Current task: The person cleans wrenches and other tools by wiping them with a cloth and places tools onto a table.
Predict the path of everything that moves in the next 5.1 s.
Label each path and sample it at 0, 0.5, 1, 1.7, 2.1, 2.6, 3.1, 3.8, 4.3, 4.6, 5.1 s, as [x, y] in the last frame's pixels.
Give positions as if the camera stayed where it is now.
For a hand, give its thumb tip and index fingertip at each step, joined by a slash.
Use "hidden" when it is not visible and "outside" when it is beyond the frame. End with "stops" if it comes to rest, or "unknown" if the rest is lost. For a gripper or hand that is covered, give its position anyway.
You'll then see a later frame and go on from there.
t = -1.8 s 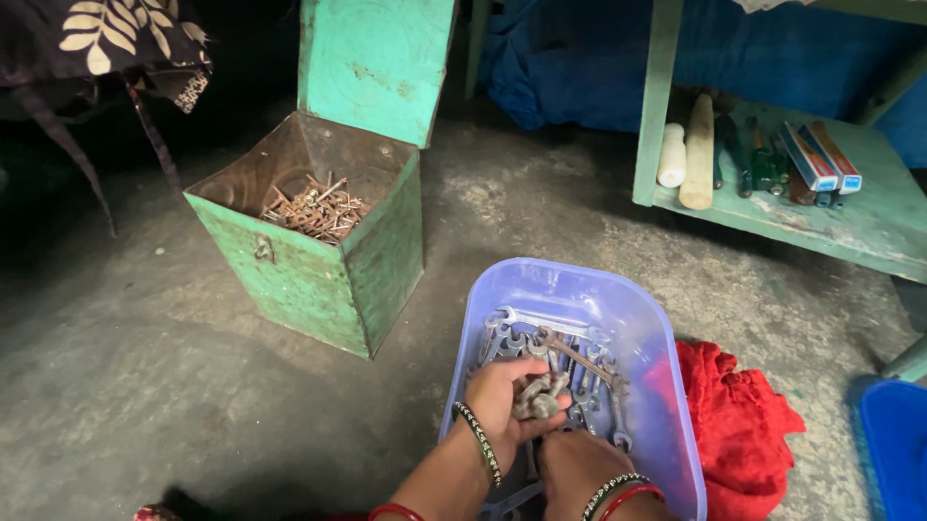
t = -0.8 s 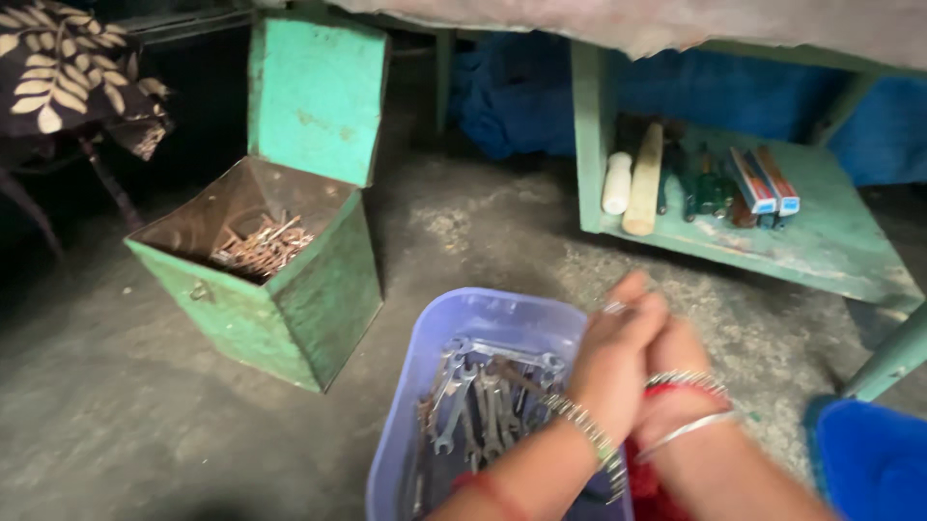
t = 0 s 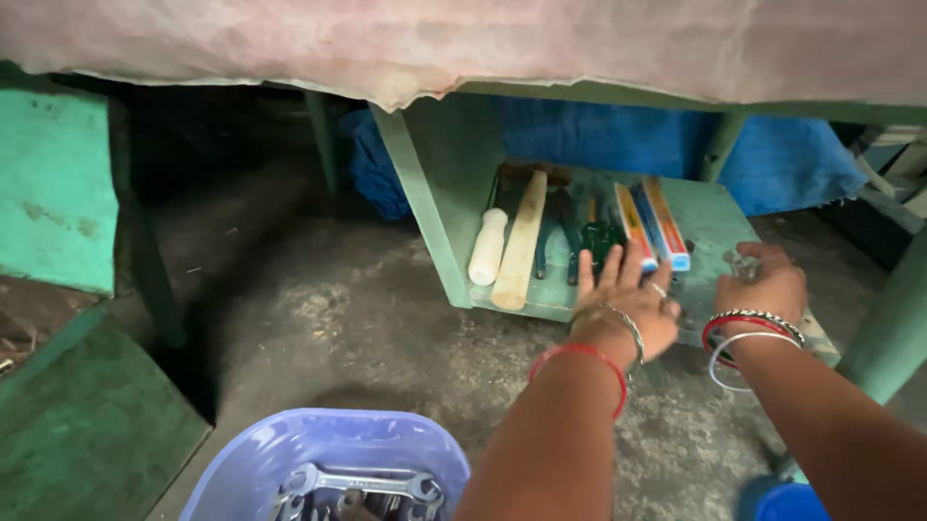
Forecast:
bunch of small silver wrenches: hidden hidden hidden hidden hidden hidden [377, 503] [396, 482] [355, 459] [363, 465] [338, 512]
left hand: [673, 301]/[666, 256] [682, 320]/[663, 245] [636, 372]/[656, 297] outside outside outside outside/[365, 459] [387, 514]/[372, 478] [369, 462]/[365, 457] [354, 454]/[344, 426] [315, 448]/[327, 427]
right hand: [729, 277]/[748, 247] [686, 271]/[737, 238] [644, 349]/[665, 279] outside/[408, 498] outside outside/[383, 514] outside/[429, 502] [421, 485]/[419, 492] [371, 493]/[372, 480] [397, 498]/[397, 497] [336, 517]/[335, 506]

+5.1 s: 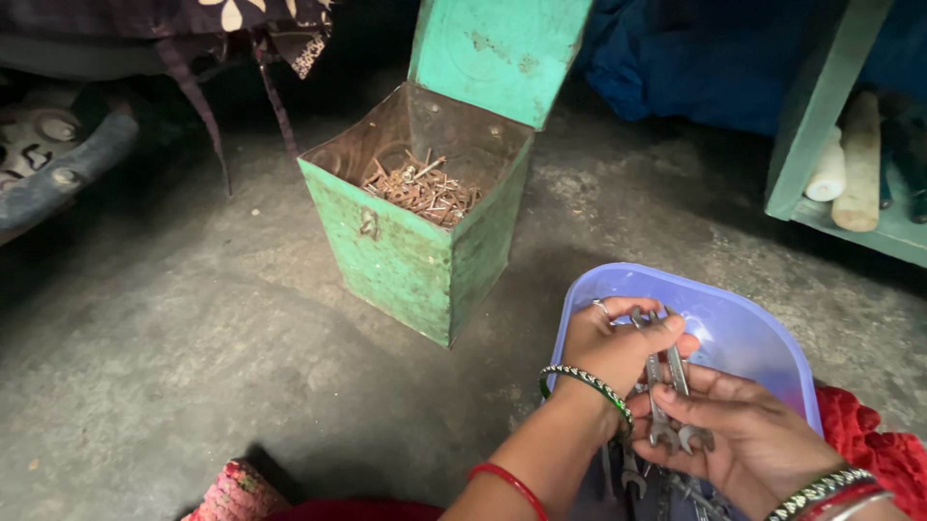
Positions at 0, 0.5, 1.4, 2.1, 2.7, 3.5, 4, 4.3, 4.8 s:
bunch of small silver wrenches: [668, 379] [676, 377] [663, 374] [648, 378] [641, 325] [706, 373] [702, 380] [685, 380] [692, 381]
left hand: [674, 321]/[662, 309] [687, 327]/[687, 342] [648, 271]/[718, 311] [630, 273]/[692, 315] [592, 262]/[672, 300] [726, 276]/[743, 339] [722, 328]/[715, 351] [668, 294]/[693, 323] [699, 325]/[718, 346]
right hand: [661, 383]/[637, 377] [672, 388]/[648, 373] [646, 420]/[664, 306] [631, 445]/[645, 323] [603, 468]/[628, 358] [719, 371]/[699, 344] [738, 344]/[692, 358] [725, 361]/[683, 362] [699, 376]/[683, 336]

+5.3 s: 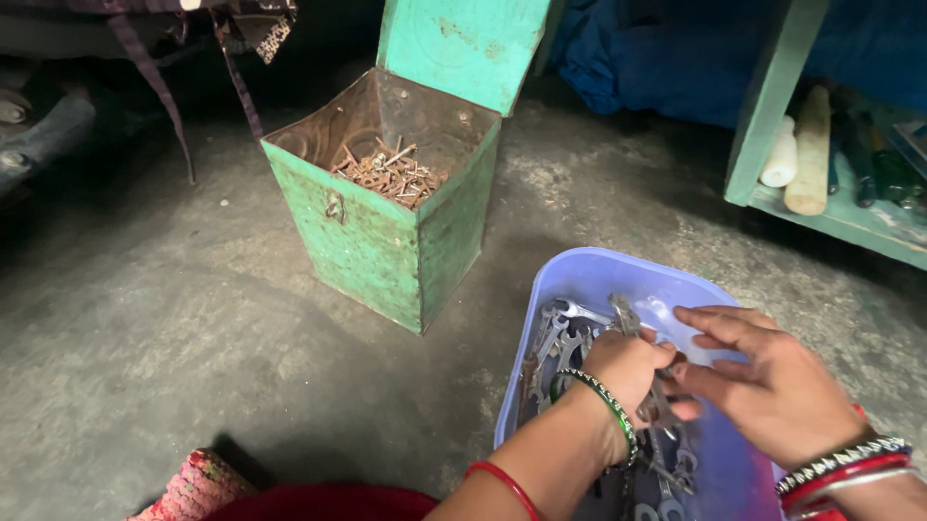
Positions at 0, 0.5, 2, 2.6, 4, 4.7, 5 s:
bunch of small silver wrenches: [646, 365] [668, 405] outside hidden [534, 410] [797, 355] [794, 331]
red cloth: [840, 470] [840, 470] hidden hidden [637, 417] outside outside
left hand: [670, 344]/[668, 341] [695, 369]/[694, 367] outside unknown
right hand: [679, 374]/[672, 327] [778, 377]/[805, 329] outside unknown

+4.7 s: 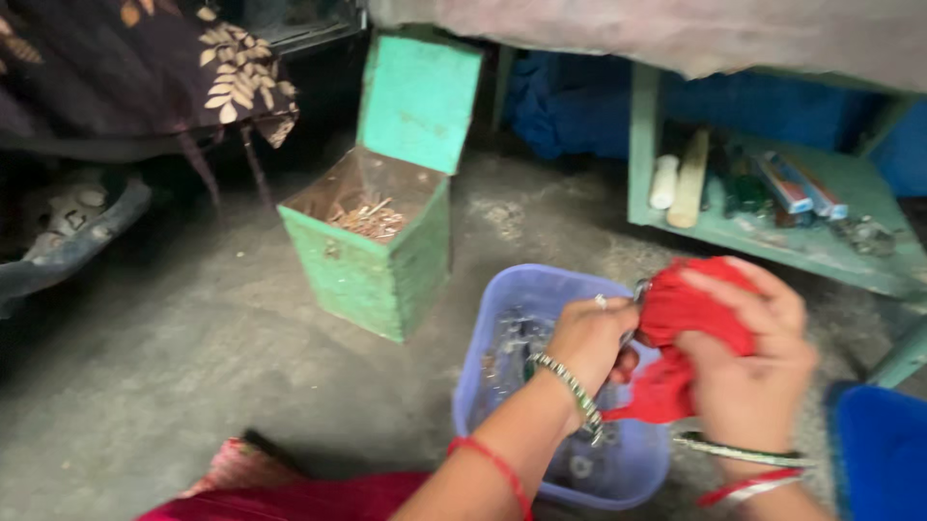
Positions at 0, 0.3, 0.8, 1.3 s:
bunch of small silver wrenches: [634, 314] [644, 302] [565, 361] [605, 332]
red cloth: [690, 327] [703, 344] [606, 365] [645, 340]
left hand: [635, 305]/[646, 323] [650, 311]/[660, 329] [577, 344]/[597, 330] [593, 335]/[611, 329]
right hand: [685, 337]/[699, 277] [681, 360]/[691, 301] [610, 386]/[590, 328] [642, 372]/[614, 317]

